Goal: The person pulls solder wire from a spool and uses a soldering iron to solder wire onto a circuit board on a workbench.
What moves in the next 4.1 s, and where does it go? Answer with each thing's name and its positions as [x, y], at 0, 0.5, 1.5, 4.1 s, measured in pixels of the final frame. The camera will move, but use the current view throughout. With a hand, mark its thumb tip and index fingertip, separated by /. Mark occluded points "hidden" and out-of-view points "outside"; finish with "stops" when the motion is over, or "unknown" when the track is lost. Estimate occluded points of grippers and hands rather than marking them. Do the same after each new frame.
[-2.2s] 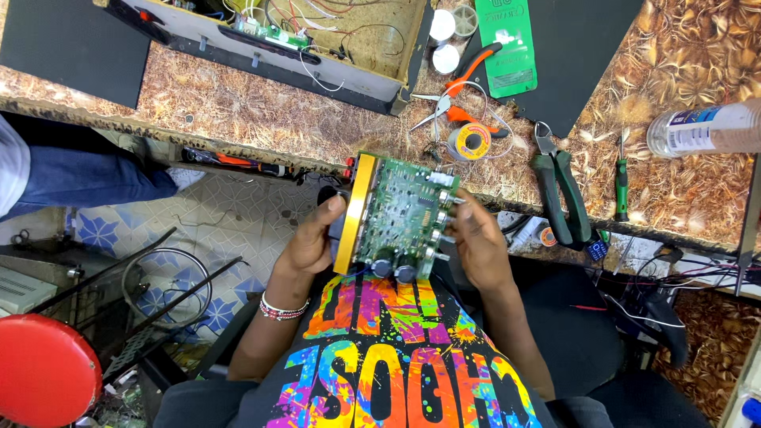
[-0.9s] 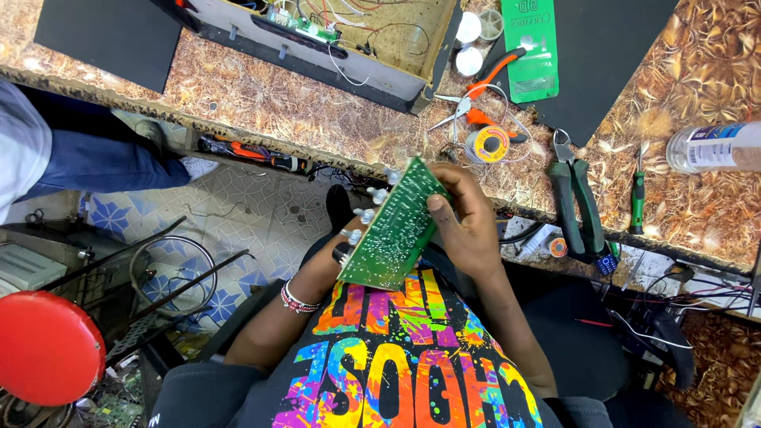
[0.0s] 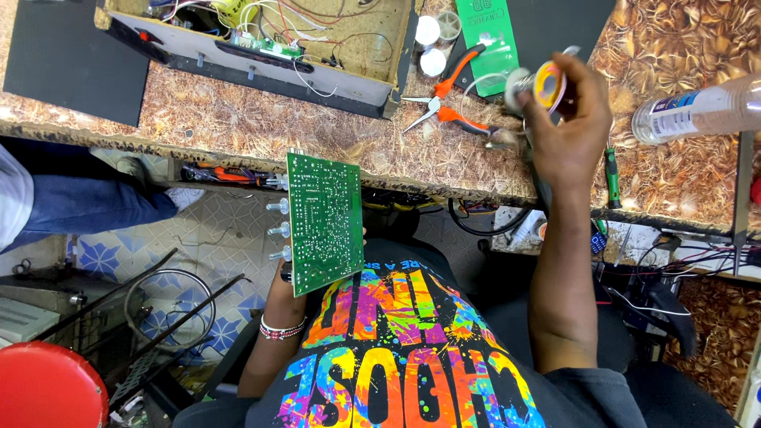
green circuit board: [325, 222] [325, 227] [431, 210] [469, 143]
solder spool with yellow label: [541, 87] [584, 35] [584, 35] hidden
red and white wire lead with connector: [504, 137] [573, 101] [569, 78] [569, 78]
left hand: [355, 213]/[381, 210] [373, 210]/[386, 195] [405, 178]/[413, 162] unknown
right hand: [517, 93]/[543, 66] [482, 107]/[528, 71] [413, 306]/[453, 168] [737, 311]/[734, 301]

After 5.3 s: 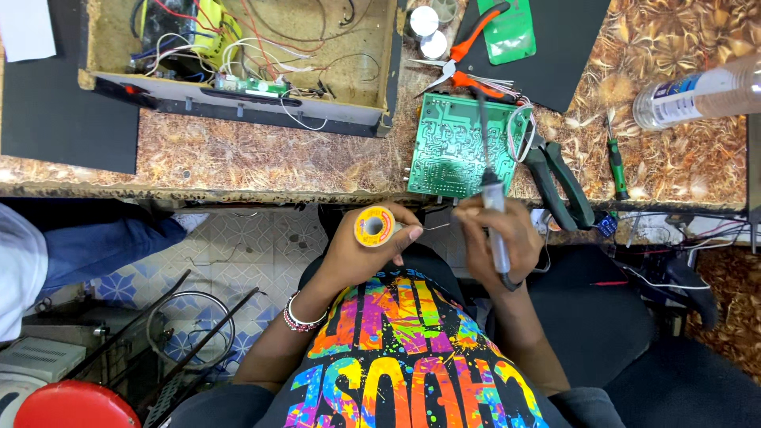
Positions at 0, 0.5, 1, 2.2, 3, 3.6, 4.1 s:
solder spool with yellow label: [375, 226] [353, 219] [374, 205] [385, 195] stops
soldering iron with gray handle: [492, 196] [559, 114] [565, 171] [500, 222] stops
red and white wire lead with connector: [520, 125] [529, 106] [556, 98] hidden hidden hidden hidden
left hand: [419, 238]/[418, 223] [392, 212]/[387, 211] [406, 201]/[400, 197] [416, 195]/[410, 193] stops
right hand: [457, 208]/[468, 211] [528, 123]/[538, 114] [579, 192]/[577, 157] [505, 228]/[520, 224] stops

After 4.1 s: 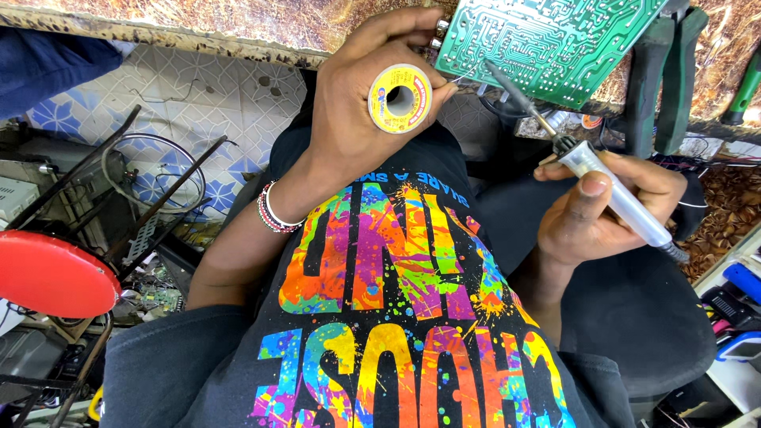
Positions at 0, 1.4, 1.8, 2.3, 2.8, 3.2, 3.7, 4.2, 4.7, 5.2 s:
soldering iron with gray handle: [579, 158] [574, 155] [571, 154] [567, 154] [567, 161] [566, 159] [565, 159] stops
right hand: [597, 186]/[611, 166] [591, 181]/[607, 164] [585, 181]/[602, 162] [583, 182]/[601, 163] [585, 184]/[600, 168] [581, 183]/[601, 167] [582, 182]/[598, 167] [582, 182]/[597, 165] [578, 182]/[593, 164] [575, 180]/[593, 163]

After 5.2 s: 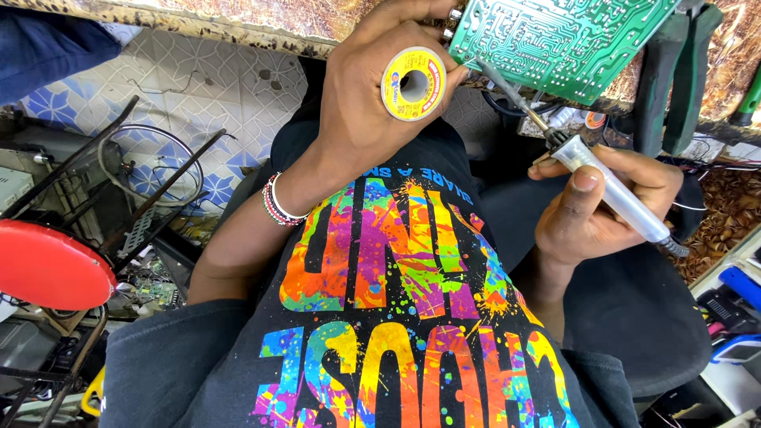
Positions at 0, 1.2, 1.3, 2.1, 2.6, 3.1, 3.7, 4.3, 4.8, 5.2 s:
solder spool with yellow label: [414, 84] [418, 75] [419, 75] [420, 73] [428, 158] [430, 157] [412, 86] [428, 89] stops
soldering iron with gray handle: [573, 152] [579, 148] [578, 148] [576, 148] [546, 150] [548, 150] [660, 152] [589, 180] [591, 176] [592, 174]
left hand: [465, 69]/[452, 67] [470, 58]/[449, 62] [471, 57]/[450, 61] [471, 58]/[453, 59] [486, 186]/[473, 170] [477, 196]/[470, 169] [463, 86]/[447, 68] [476, 71]/[462, 67] stops
right hand: [589, 177]/[606, 160] [593, 173]/[611, 155] [594, 173]/[612, 155] [594, 175]/[613, 155] [496, 185]/[521, 185] [483, 184]/[513, 192] [601, 200]/[636, 160] [617, 210]/[615, 186] [622, 209]/[620, 181] [623, 209]/[620, 181]

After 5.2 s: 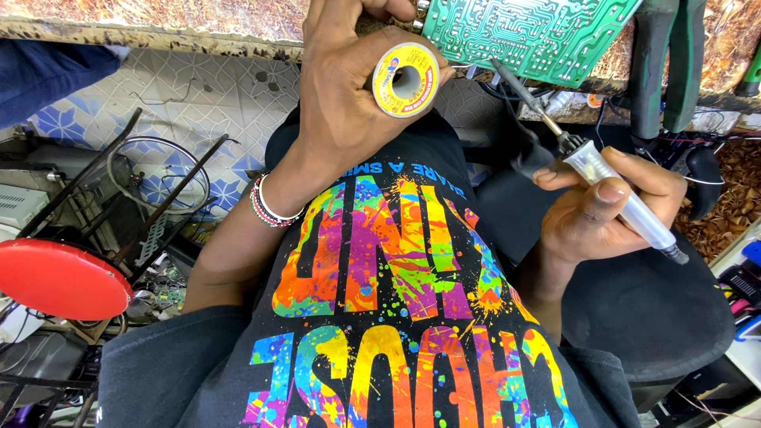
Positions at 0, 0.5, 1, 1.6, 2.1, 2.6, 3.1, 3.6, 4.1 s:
right hand: [616, 194]/[615, 163] [632, 196]/[629, 164] [620, 190]/[620, 159] [627, 195]/[624, 163] [616, 191]/[617, 161] [614, 193]/[614, 160] [622, 193]/[615, 165] [621, 190]/[616, 159] [628, 193]/[622, 162]

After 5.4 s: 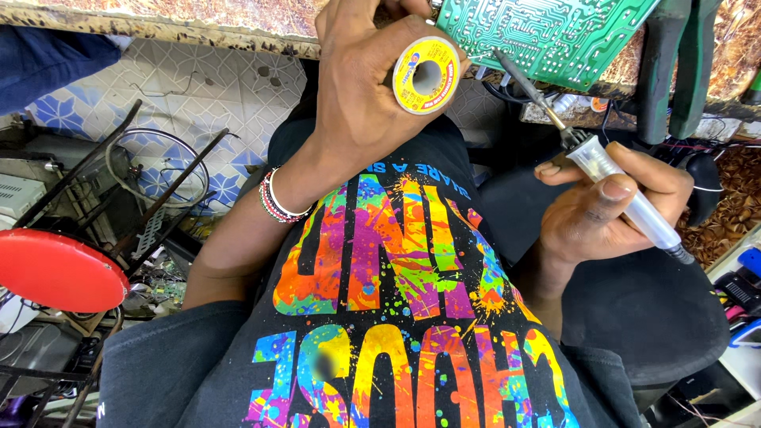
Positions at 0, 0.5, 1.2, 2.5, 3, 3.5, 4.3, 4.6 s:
solder spool with yellow label: [426, 76] [423, 74] [380, 78] [386, 122] [433, 167] [424, 120] [446, 112] [444, 113]
soldering iron with gray handle: [587, 155] [587, 154] [601, 164] [610, 161] [584, 153] [655, 154] [617, 164] [623, 160]
left hand: [466, 62]/[446, 55] [465, 60]/[444, 55] [430, 70]/[414, 60] [460, 99]/[451, 96] [506, 190]/[509, 171] [484, 86]/[480, 77] [502, 69]/[496, 65] [503, 68]/[496, 66]
right hand: [623, 192]/[624, 161] [624, 192]/[623, 160] [642, 200]/[637, 170] [639, 196]/[636, 161] [530, 188]/[554, 193] [661, 206]/[685, 150] [657, 201]/[651, 171] [661, 191]/[651, 167]

